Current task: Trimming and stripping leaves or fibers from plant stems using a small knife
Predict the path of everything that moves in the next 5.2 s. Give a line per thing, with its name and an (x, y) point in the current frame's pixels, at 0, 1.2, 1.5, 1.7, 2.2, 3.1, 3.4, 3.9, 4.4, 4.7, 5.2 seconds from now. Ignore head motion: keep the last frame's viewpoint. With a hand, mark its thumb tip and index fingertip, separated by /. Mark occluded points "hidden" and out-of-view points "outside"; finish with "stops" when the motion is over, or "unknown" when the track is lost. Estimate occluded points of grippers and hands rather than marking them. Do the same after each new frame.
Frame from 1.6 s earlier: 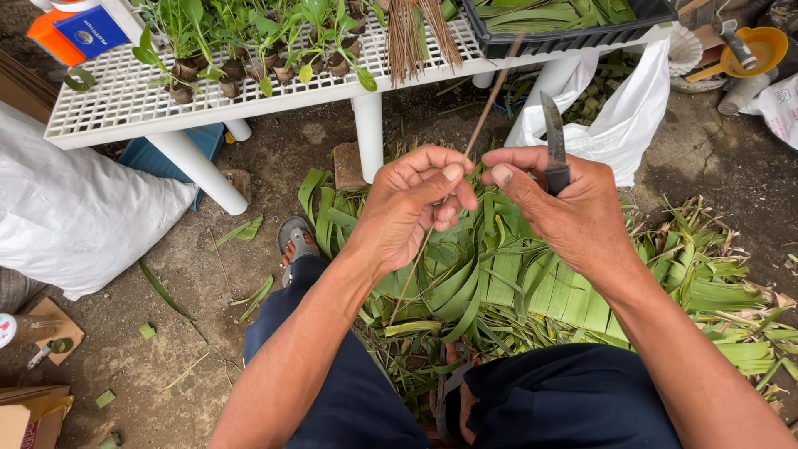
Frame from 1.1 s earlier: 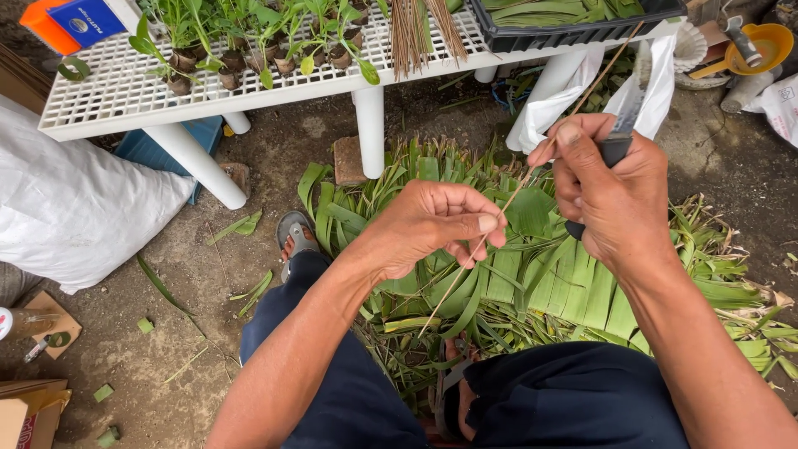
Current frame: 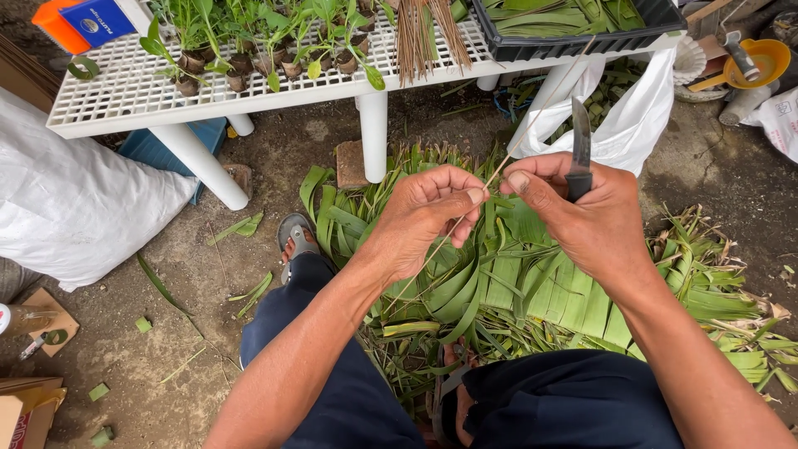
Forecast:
small knife with black handle: (580, 160) (480, 185) (468, 181) (470, 166) (476, 130) outside (520, 83) (558, 183) (531, 181) (529, 171) (510, 197)
thin brown stick: (486, 185) (451, 192) (450, 183) (452, 172) (429, 143) (413, 110) (433, 129) (483, 183) (489, 208) (475, 193) (488, 196)
left hand: (477, 200)/(483, 200) (453, 185)/(461, 192) (440, 181)/(447, 184) (436, 179)/(450, 177) (413, 141)/(435, 143) (410, 126)/(412, 114) (427, 141)/(433, 129) (474, 178)/(485, 171) (478, 200)/(489, 202) (470, 191)/(476, 187) (478, 194)/(486, 190)
right hand: (519, 181)/(513, 173) (489, 175)/(490, 175) (476, 181)/(482, 177) (474, 173)/(479, 175) (447, 161)/(437, 163) outside (500, 98)/(492, 103) (502, 193)/(502, 178) (512, 192)/(500, 196) (522, 200)/(509, 186) (512, 219)/(508, 203)

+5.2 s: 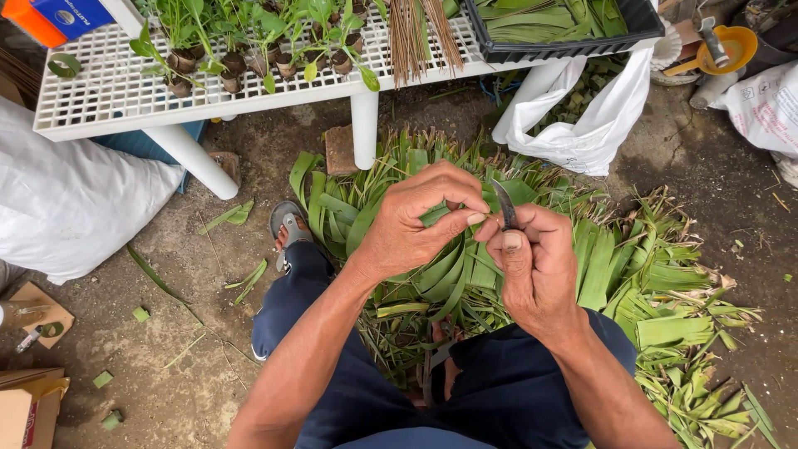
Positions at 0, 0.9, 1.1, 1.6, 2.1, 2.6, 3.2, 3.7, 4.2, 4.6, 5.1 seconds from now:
right hand: (509, 234)/(505, 217) (504, 230)/(504, 218) (503, 230)/(505, 217) (501, 227)/(504, 216) (501, 228)/(501, 216) (501, 228)/(502, 218) (498, 229)/(500, 215) (497, 227)/(496, 212) (497, 222)/(496, 210) (496, 223)/(502, 206) (503, 223)/(509, 201)

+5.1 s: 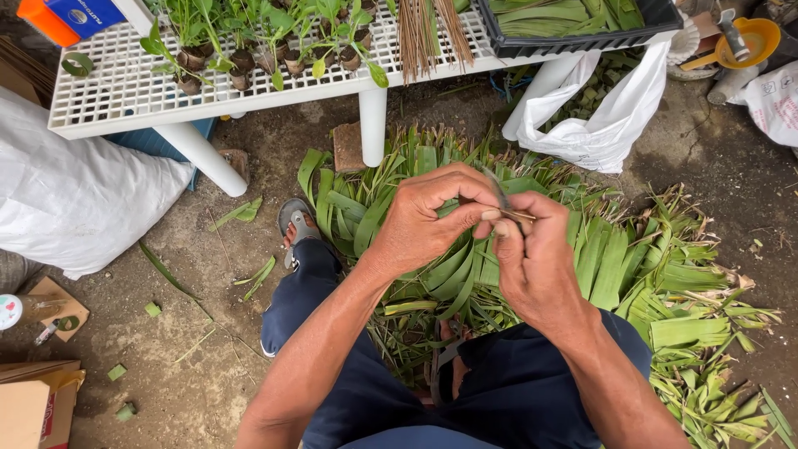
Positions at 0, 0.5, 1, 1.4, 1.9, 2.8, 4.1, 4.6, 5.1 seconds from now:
small knife with black handle: (503, 200) (529, 186) (522, 190) (505, 197) (512, 192) (488, 177) (525, 198) (517, 202) (513, 203)
thin brown stick: (505, 212) (512, 199) (527, 197) (545, 204) (510, 190) (489, 222) hidden hidden hidden
left hand: (493, 207)/(495, 208) (476, 193)/(486, 195) (481, 194)/(495, 191) (480, 195)/(493, 195) (481, 196)/(481, 192) (500, 226)/(508, 241) (397, 19)/(401, 20) (416, 35)/(380, 9) (408, 36)/(411, 23)
right hand: (509, 221)/(515, 199) (532, 214)/(538, 192) (524, 214)/(525, 188) (509, 216)/(510, 190) (517, 207)/(519, 187) (498, 203)/(509, 172) (529, 218)/(536, 196) (520, 221)/(528, 192) (517, 222)/(524, 192)

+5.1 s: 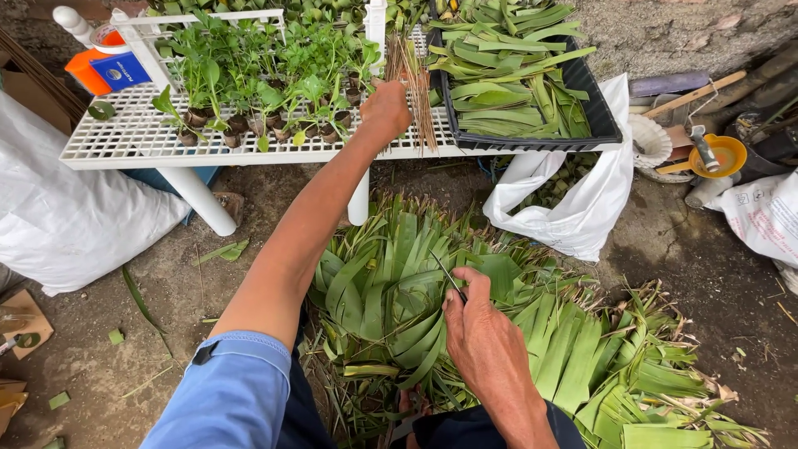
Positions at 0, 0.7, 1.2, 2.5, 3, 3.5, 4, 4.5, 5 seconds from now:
bundle of thin brown sticks: (399, 81) (399, 81) (399, 81) (387, 102) (384, 96) (386, 101) (388, 99) stops
left hand: (396, 118)/(401, 108) (407, 124)/(404, 121) (408, 123)/(404, 124) (393, 100)/(398, 102) (383, 111)/(378, 110) (386, 104)/(388, 106) (398, 91)/(395, 103) (394, 102)/(393, 103) (403, 105)/(404, 106)
right hand: (451, 297)/(463, 271) (454, 298)/(468, 271) (457, 299)/(468, 272) (455, 301)/(464, 276) (451, 299)/(461, 278) (452, 302)/(460, 281) (452, 301)/(461, 281) (451, 305)/(460, 284) (452, 307)/(460, 287)

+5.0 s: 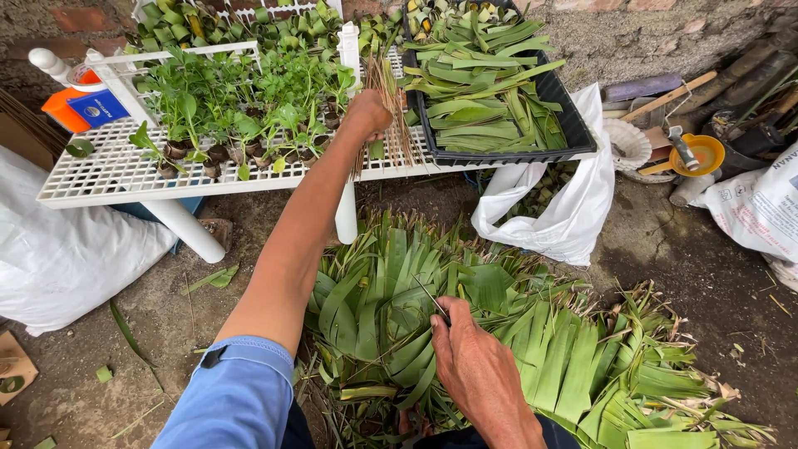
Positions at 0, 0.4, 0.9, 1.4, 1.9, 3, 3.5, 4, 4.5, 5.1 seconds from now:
small knife with black handle: (435, 303) (436, 304) (434, 305) (436, 307) (438, 306) (460, 212) (399, 135) (409, 135) (420, 128) (414, 143)
thin brown stick: hidden hidden hidden (397, 75) (404, 51) (321, 154) (227, 139) (235, 143) (242, 146) (232, 132)
left hand: (382, 123)/(383, 123) (394, 120)/(395, 122) (391, 111)/(391, 112) (397, 109)/(397, 103) (391, 102)/(393, 105) (345, 175)/(349, 179) (282, 191)/(281, 196) (285, 194)/(284, 198) (287, 195)/(285, 199) (277, 186)/(287, 197)
right hand: (436, 324)/(444, 303) (437, 327)/(445, 303) (439, 326)/(443, 309) (439, 328)/(444, 312) (442, 329)/(445, 324) (444, 227)/(438, 227) (406, 157)/(412, 158) (413, 160)/(418, 164) (423, 160)/(424, 167) (420, 156)/(430, 167)

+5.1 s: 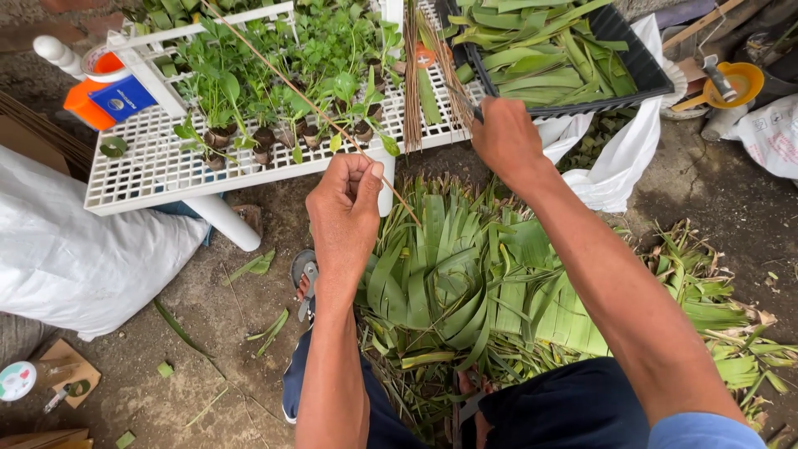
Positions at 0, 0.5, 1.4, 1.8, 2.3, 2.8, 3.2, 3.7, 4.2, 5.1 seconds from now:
small knife with black handle: (469, 107) (462, 105) (571, 234) (598, 258) (602, 235) (673, 247) (601, 281) (613, 263) (607, 287) (594, 271)
thin brown stick: (318, 112) (310, 105) (408, 151) (436, 183) (417, 183) (467, 204) (542, 277) (541, 273) (532, 272) (417, 259)
left hand: (368, 166)/(378, 177) (372, 165)/(381, 178) (432, 162)/(432, 167) (424, 179)/(420, 171) (347, 171)/(342, 165) (335, 180)/(325, 168) (523, 291)/(540, 266) (525, 282)/(552, 268) (528, 271)/(547, 279) (532, 267)/(538, 275)
right hand: (477, 120)/(487, 131) (456, 121)/(457, 138) (535, 257)/(531, 253) (571, 282)/(563, 275) (580, 258)/(575, 242) (624, 253)/(616, 244) (556, 285)/(557, 282) (557, 276)/(559, 267) (546, 291)/(557, 262) (553, 271)/(556, 268)

